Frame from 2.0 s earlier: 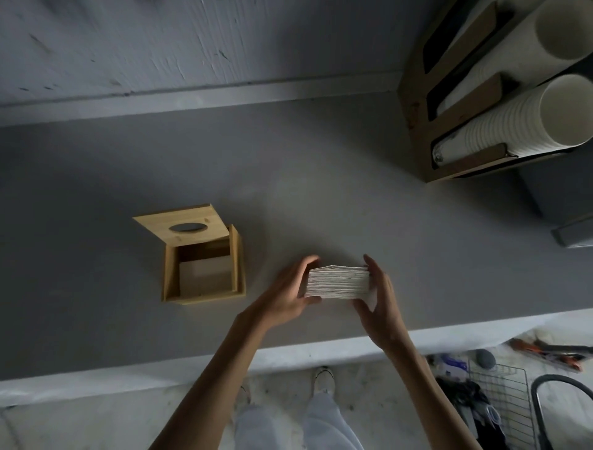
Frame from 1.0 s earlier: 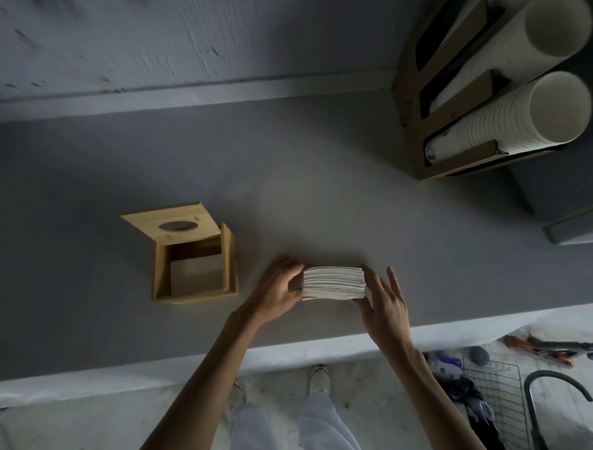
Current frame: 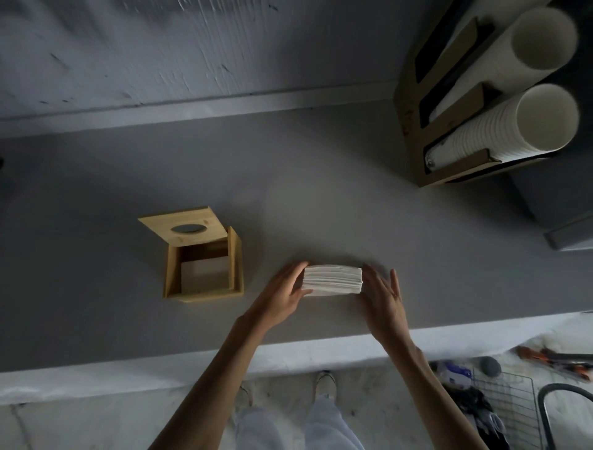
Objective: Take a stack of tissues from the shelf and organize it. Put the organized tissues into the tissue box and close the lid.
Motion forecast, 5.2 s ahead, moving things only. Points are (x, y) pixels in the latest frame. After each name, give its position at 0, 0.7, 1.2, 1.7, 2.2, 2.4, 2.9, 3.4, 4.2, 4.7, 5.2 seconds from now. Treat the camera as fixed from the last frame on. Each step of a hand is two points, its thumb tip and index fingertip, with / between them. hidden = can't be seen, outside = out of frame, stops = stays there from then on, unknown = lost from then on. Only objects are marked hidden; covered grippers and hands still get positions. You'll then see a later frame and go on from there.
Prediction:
stack of white tissues: (332, 279) (242, 266) (185, 261) (194, 265) (199, 265) (199, 266) (190, 268) (193, 272) (199, 276) (200, 278) (190, 274)
left hand: (308, 285)/(304, 260) (215, 274)/(211, 264) (167, 260)/(165, 269) (173, 263)/(159, 272) (183, 279)/(170, 273) (186, 281)/(172, 271) (178, 273)/(170, 269) (189, 264)/(191, 244) (190, 294)/(175, 258) (190, 294)/(179, 260) (191, 298)/(172, 254)
right hand: (359, 288)/(358, 267) (277, 268)/(268, 250) (216, 256)/(218, 254) (221, 262)/(244, 245) (220, 279)/(243, 250) (216, 272)/(242, 248) (207, 278)/(196, 276) (196, 264)/(199, 255) (177, 271)/(190, 272) (182, 267)/(192, 272) (197, 265)/(195, 254)

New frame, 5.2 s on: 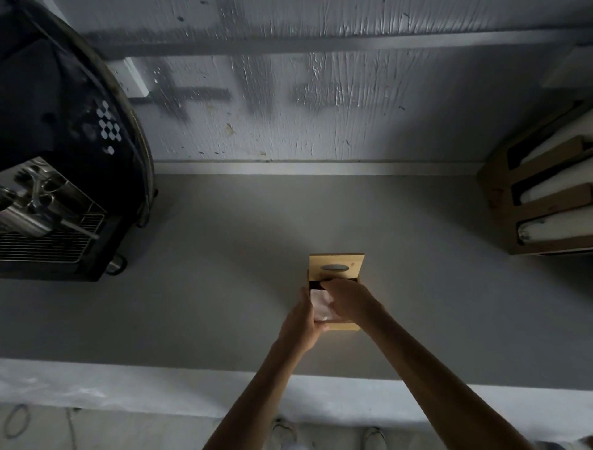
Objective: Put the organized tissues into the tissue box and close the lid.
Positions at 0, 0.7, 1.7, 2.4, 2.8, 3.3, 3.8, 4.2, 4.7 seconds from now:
stack of white tissues: (324, 305) (336, 305) (335, 306) (336, 305) (338, 306) (334, 305) (336, 305) (336, 305) hidden
left hand: (329, 327)/(312, 287) (323, 303)/(319, 297) (316, 307)/(314, 295) (313, 306)/(312, 287) (323, 314)/(325, 280) (320, 334)/(326, 294) (305, 321)/(317, 283) (315, 250)/(314, 270) (316, 302)/(316, 285)
right hand: (331, 299)/(325, 289) (351, 310)/(354, 292) (353, 307)/(356, 293) (355, 308)/(356, 288) (349, 307)/(352, 274) (356, 336)/(340, 293) (377, 312)/(373, 284) (360, 250)/(354, 279) (354, 294)/(352, 284)

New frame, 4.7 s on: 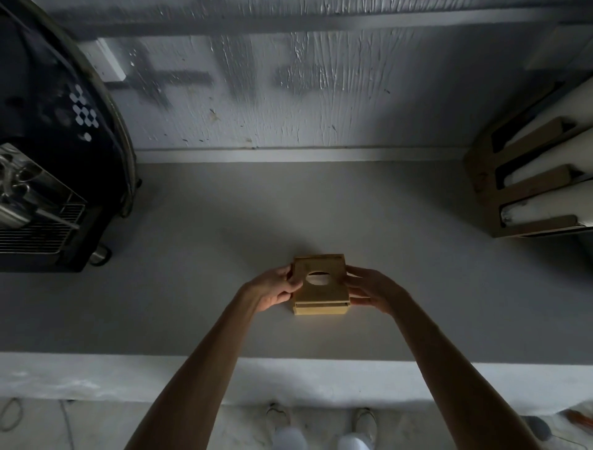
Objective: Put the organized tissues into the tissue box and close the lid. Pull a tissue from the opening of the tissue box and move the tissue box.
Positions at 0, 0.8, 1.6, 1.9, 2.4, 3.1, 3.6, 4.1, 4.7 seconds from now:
left hand: (302, 287)/(302, 270) (300, 288)/(290, 265) (304, 302)/(306, 284) (309, 299)/(311, 287) (314, 305)/(306, 266) (308, 305)/(306, 270) stops
right hand: (339, 278)/(338, 269) (340, 283)/(343, 271) (341, 304)/(339, 298) (347, 299)/(340, 295) (336, 307)/(341, 279) (320, 278)/(325, 285) (323, 274)/(324, 281) (321, 276)/(320, 279) (322, 279)/(316, 278)

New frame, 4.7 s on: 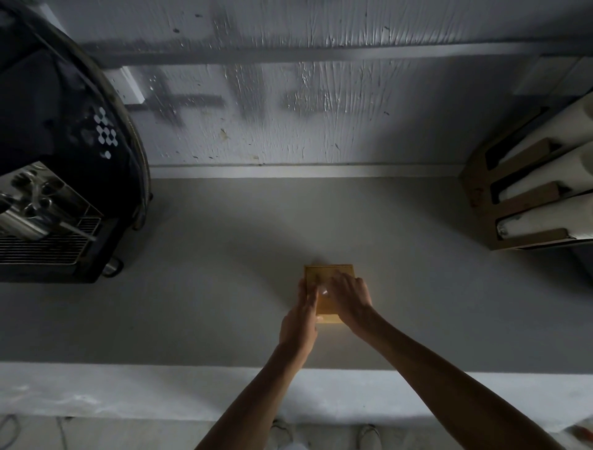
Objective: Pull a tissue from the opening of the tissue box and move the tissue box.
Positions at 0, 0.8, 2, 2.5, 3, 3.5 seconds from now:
wooden tissue box with hinged lid: (330, 293) (329, 293) (331, 293) (366, 258) (386, 204) (387, 190)
single white tissue: (325, 291) (327, 289) (417, 155) stops
left hand: (315, 315)/(314, 281) (312, 317)/(312, 283) (314, 306)/(316, 309) (349, 271)/(353, 271) (371, 210)/(372, 211) (372, 194)/(373, 193)
right hand: (328, 289)/(323, 289) (325, 289)/(329, 288) (352, 315)/(346, 311) (386, 272)/(383, 263) (406, 213)/(404, 207) (408, 193)/(406, 191)

